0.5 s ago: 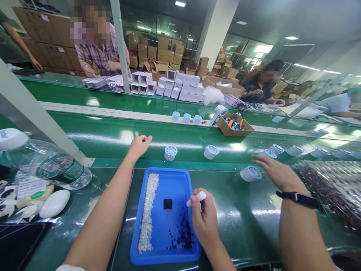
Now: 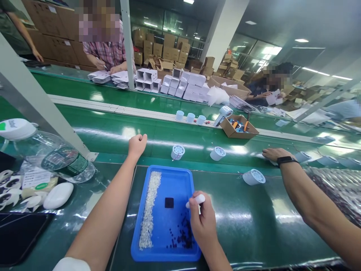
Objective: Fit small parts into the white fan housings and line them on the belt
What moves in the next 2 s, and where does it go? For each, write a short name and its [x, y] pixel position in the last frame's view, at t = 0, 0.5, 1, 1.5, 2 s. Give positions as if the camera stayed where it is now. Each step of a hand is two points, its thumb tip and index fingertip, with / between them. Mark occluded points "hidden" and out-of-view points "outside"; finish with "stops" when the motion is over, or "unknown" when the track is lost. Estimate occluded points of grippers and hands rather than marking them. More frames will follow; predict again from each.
white pen-shaped tool with metal tip: [196, 200] [198, 197] [192, 200] [192, 196] [213, 207]
right hand: [193, 198]/[191, 199] [200, 193]/[196, 194] [193, 194]/[188, 196] [198, 186]/[192, 190] [225, 197]/[212, 199]

